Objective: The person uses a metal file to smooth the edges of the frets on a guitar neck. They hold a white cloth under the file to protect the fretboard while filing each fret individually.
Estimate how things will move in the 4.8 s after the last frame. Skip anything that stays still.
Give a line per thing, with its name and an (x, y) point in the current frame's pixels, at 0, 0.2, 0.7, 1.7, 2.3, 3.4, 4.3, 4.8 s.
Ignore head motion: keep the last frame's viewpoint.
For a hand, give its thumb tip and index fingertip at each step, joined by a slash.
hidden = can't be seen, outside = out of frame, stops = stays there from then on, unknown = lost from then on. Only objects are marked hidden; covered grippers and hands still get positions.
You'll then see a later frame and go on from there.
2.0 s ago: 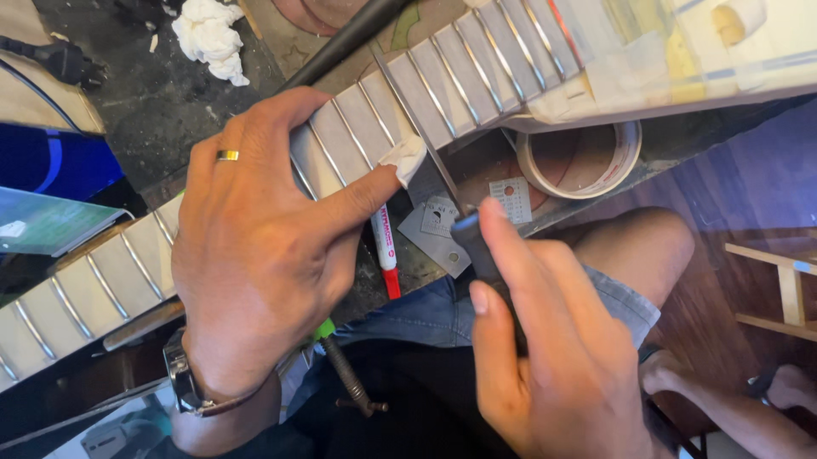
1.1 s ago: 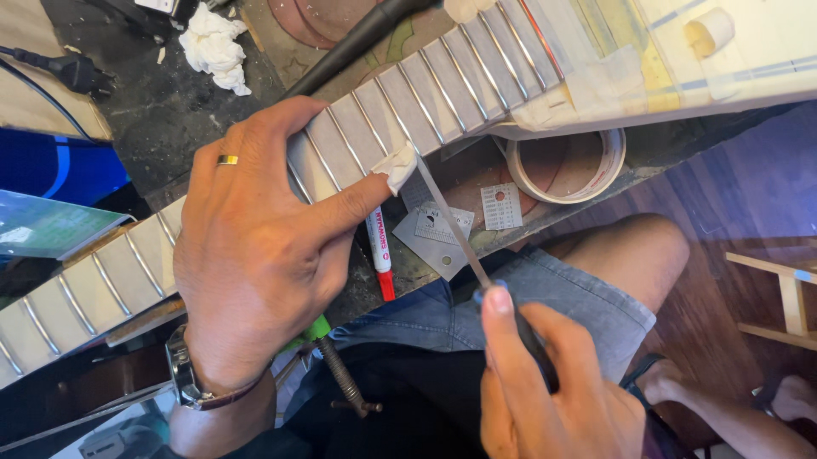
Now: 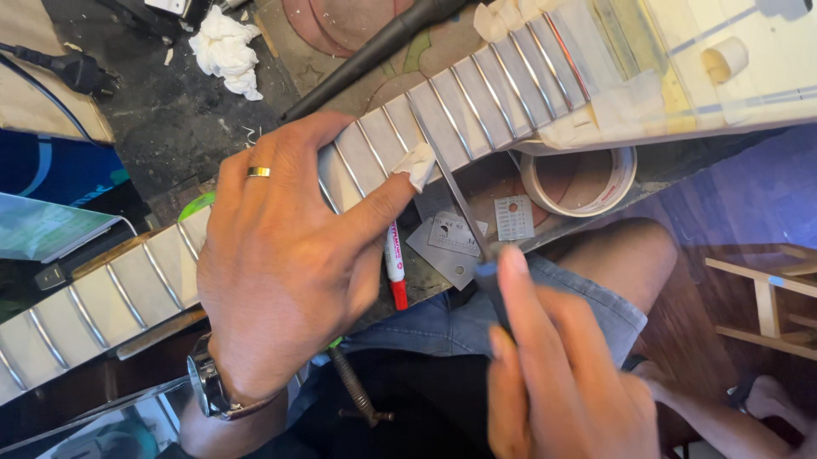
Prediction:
metal file with black and blue handle: (484, 258) (465, 215) (447, 185) (450, 190) (505, 287) (479, 245) (504, 285) (489, 263)
left hand: (368, 206)/(400, 180) (366, 211)/(400, 182) (370, 209)/(399, 188) (375, 219)/(407, 200) (369, 215)/(409, 196) (377, 220)/(417, 198) (378, 217)/(411, 202) (364, 218)/(413, 195)
right hand: (508, 329)/(515, 254) (487, 274)/(480, 213) (501, 277)/(462, 187) (493, 278)/(464, 199) (544, 340)/(518, 303) (500, 305)/(494, 257) (523, 346)/(520, 301) (514, 329)/(513, 271)

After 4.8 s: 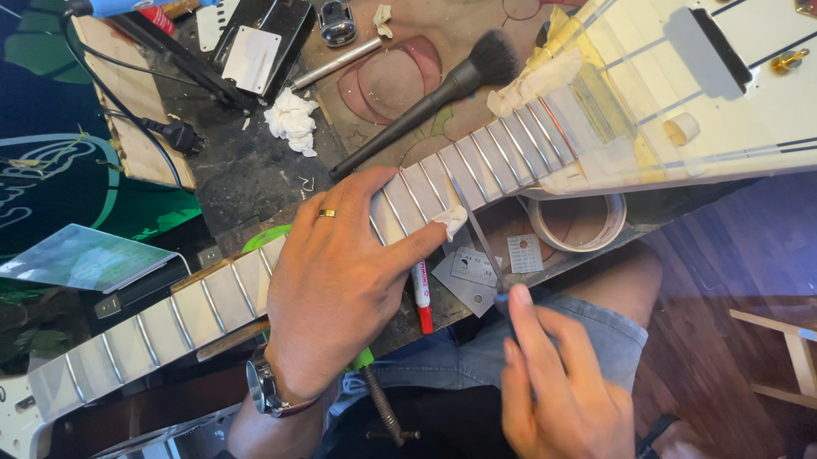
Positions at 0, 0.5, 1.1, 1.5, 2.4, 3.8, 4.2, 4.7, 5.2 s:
metal file with black and blue handle: (500, 283) (522, 243) (524, 299) (510, 299) (542, 261) (494, 265) (468, 219) (471, 225) (645, 306)
left hand: (401, 244)/(439, 226) (426, 237)/(430, 226) (395, 250)/(445, 244) (394, 257)/(442, 232) (409, 238)/(434, 235) (417, 241)/(432, 224) (405, 246)/(425, 214) (412, 242)/(420, 210) (407, 251)/(418, 208)
right hand: (523, 339)/(521, 289) (547, 310)/(548, 246) (566, 357)/(552, 296) (538, 349)/(526, 306) (574, 313)/(567, 266) (524, 317)/(485, 278) (490, 308)/(463, 233) (491, 315)/(470, 235) (603, 328)/(719, 325)

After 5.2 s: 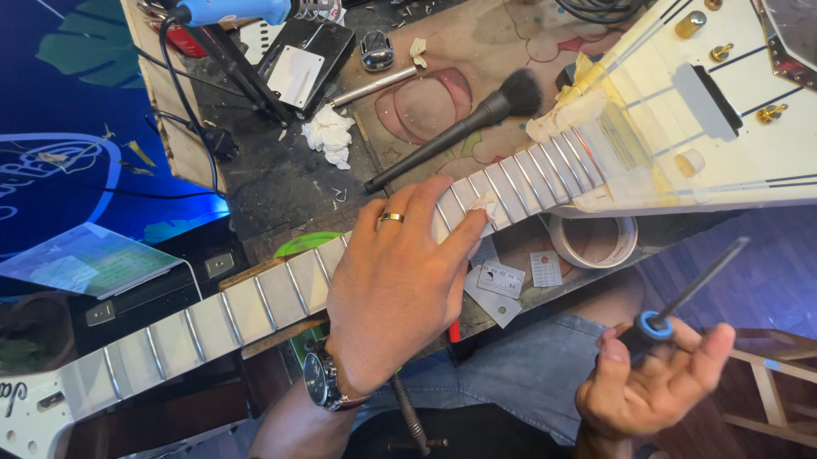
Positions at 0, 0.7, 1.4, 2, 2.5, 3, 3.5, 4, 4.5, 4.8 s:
metal file with black and blue handle: (661, 317) (641, 311) (628, 286) (628, 287) (637, 292) (670, 329) (617, 349) (590, 258) (580, 244) (585, 247)
left hand: (458, 256)/(475, 217) (451, 252)/(473, 213) (453, 253)/(474, 213) (456, 252)/(474, 214) (467, 247)/(463, 208) (482, 249)/(445, 200) (486, 244)/(448, 201) (484, 237)/(449, 197) (479, 238)/(443, 191) (480, 236)/(443, 188)
right hand: (622, 338)/(729, 334) (599, 301)/(603, 317) (590, 291)/(590, 306) (589, 290)/(588, 310) (595, 292)/(596, 304) (625, 343)/(653, 333) (603, 401)/(654, 341) (530, 276)/(530, 264) (527, 255)/(513, 229) (541, 265)/(535, 236)

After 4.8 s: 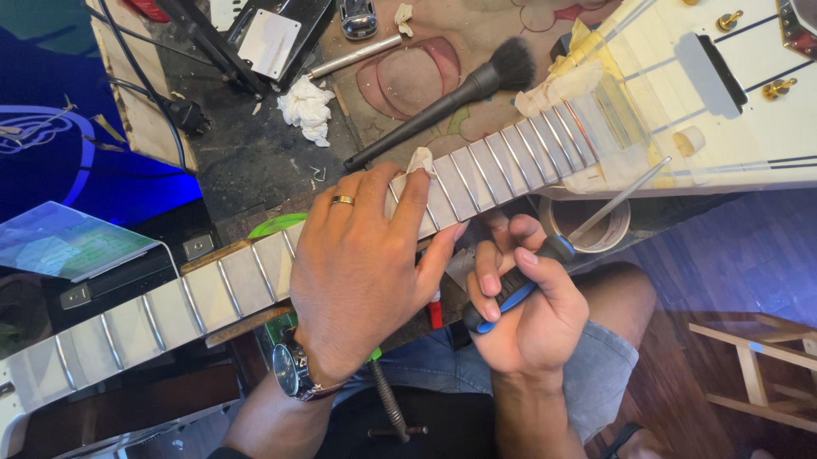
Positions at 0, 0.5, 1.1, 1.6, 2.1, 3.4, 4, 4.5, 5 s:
metal file with black and blue handle: (569, 240) (587, 258) (533, 231) (538, 232) (539, 241) (580, 203) (465, 18) (401, 20) outside
strip of masking tape: hidden hidden (469, 182) (469, 182) (469, 182) (475, 184) (447, 138) (425, 81) (408, 36)
right hand: (522, 257)/(517, 226) (521, 272)/(509, 236) (483, 215)/(483, 229) (484, 213)/(485, 237) (488, 220)/(482, 230) (503, 198)/(497, 208) (442, 80)/(438, 116) (421, 87)/(437, 81) (438, 36)/(445, 38)

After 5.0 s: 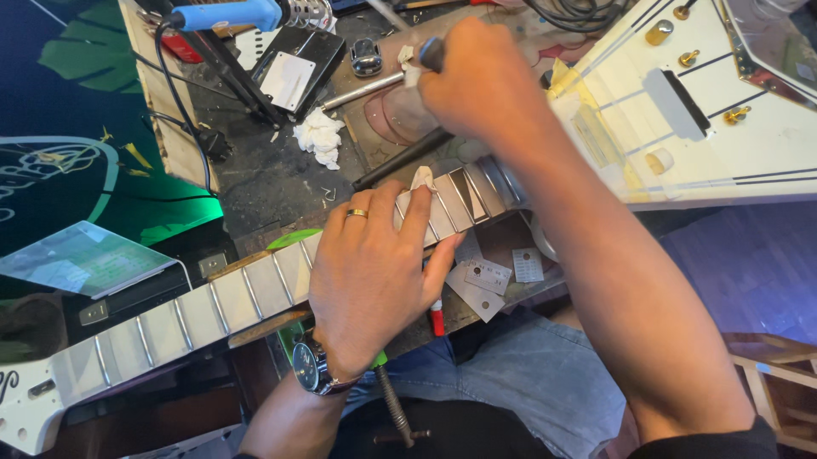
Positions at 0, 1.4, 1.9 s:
metal file with black and blue handle: (419, 43) (528, 281) hidden
strip of masking tape: (411, 75) (420, 232) (430, 253)
left hand: (458, 237)/(419, 190) (409, 224)/(399, 190) (420, 235)/(397, 208)
right hand: (436, 75)/(442, 77) (549, 339)/(556, 264) (518, 279)/(521, 245)

